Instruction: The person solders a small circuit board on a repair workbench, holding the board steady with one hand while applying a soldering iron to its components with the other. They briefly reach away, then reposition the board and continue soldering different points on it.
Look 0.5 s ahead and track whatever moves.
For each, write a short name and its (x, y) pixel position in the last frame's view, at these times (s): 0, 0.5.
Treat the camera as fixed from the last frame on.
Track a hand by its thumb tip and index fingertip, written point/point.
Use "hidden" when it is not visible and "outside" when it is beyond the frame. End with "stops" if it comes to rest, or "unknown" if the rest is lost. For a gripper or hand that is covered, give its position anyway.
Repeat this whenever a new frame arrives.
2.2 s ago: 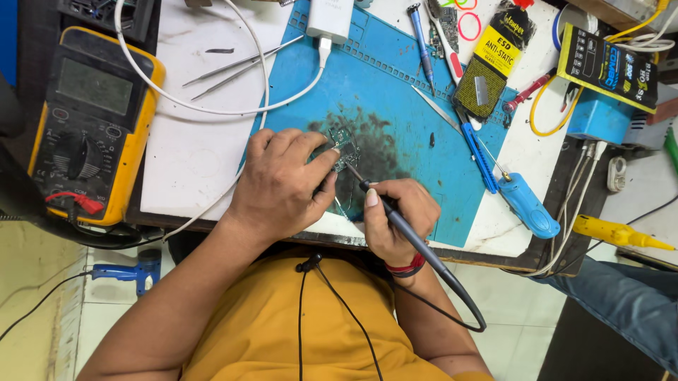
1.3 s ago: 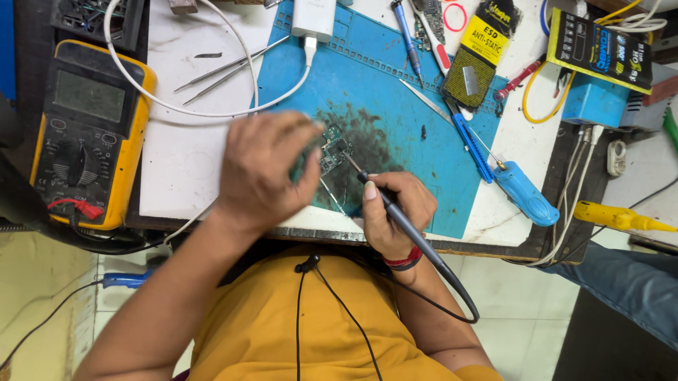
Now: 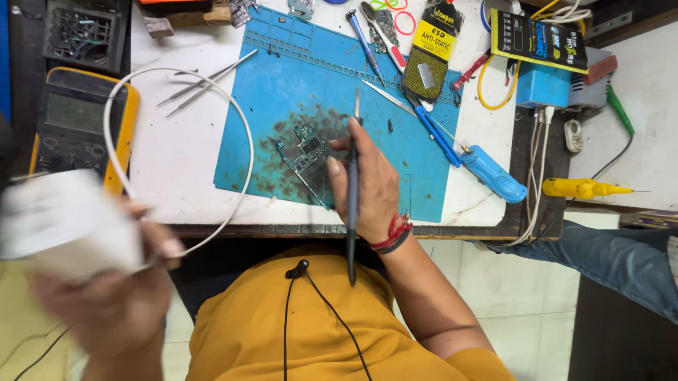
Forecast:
grey and black soldering iron: (353, 175) (290, 120)
right hand: (336, 158)/(354, 116) (298, 131)/(296, 89)

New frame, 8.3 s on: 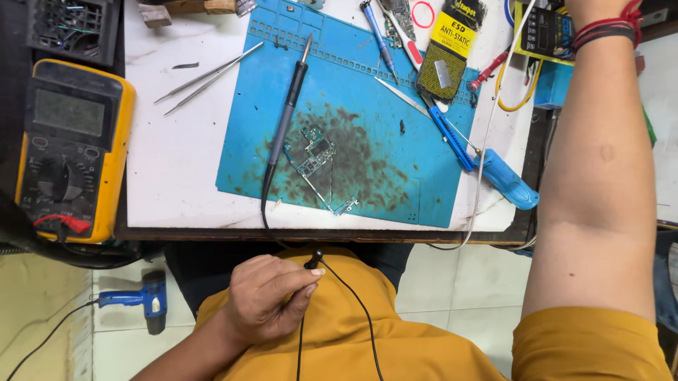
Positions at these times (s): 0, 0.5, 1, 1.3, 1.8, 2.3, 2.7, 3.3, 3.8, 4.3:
grey and black soldering iron: (288, 111) (288, 111) (288, 111) (288, 111) (272, 107) (386, 175) (580, 177) (388, 212) (386, 214) (403, 213)
left hand: (314, 281)/(315, 274) (317, 282)/(319, 274) (315, 283)/(319, 274) (296, 244)/(294, 234) (264, 156)/(254, 152) (347, 246)/(338, 231) (318, 196)/(294, 146) (317, 195)/(309, 167) stops

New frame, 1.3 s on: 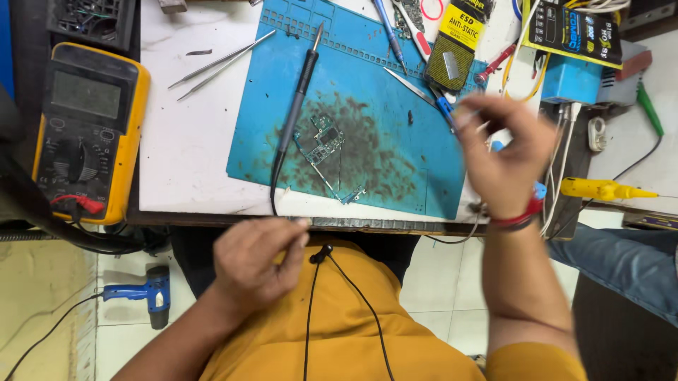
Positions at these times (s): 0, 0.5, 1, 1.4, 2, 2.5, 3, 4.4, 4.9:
grey and black soldering iron: (296, 106) (283, 98) (395, 165) (587, 168) (395, 204) (394, 206) (410, 205) hidden hidden
left hand: (305, 232)/(304, 222) (274, 147)/(264, 142) (356, 234)/(347, 219) (327, 186)/(304, 137) (325, 186)/(318, 159) (323, 185)/(318, 163) (323, 187)/(315, 160) stops
right hand: (466, 110)/(474, 101) (335, 187)/(341, 165) (362, 165)/(377, 145) (583, 133)/(569, 121) (363, 177)/(372, 175) (362, 180)/(370, 180) (386, 174)/(391, 166) unknown

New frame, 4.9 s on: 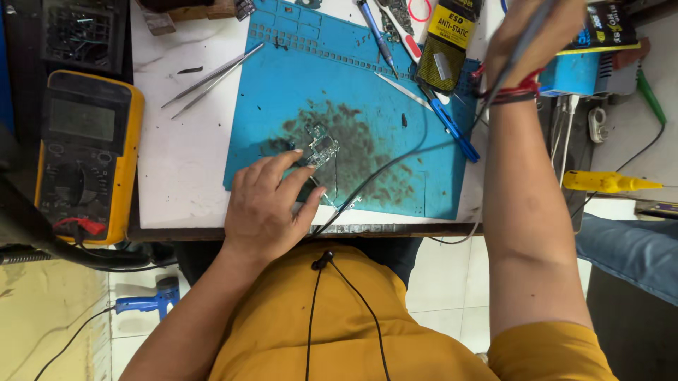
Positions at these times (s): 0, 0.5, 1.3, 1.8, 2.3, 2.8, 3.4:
grey and black soldering iron: hidden hidden (462, 119) (394, 207) (390, 207) stops
left hand: (320, 193)/(308, 170) (320, 191)/(310, 170) (318, 191)/(308, 169) (320, 191)/(313, 168) (318, 191)/(313, 169) (319, 191)/(314, 170) (325, 198)/(317, 182)

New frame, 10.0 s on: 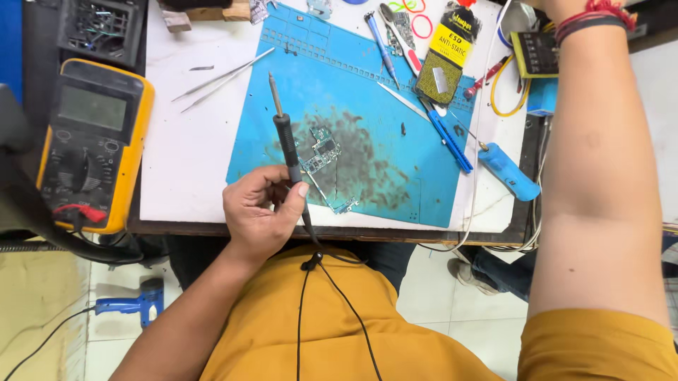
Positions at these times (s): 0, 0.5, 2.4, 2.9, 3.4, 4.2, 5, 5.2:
grey and black soldering iron: (290, 157) (293, 156) (406, 220) (405, 221) (403, 213) (380, 223) stops

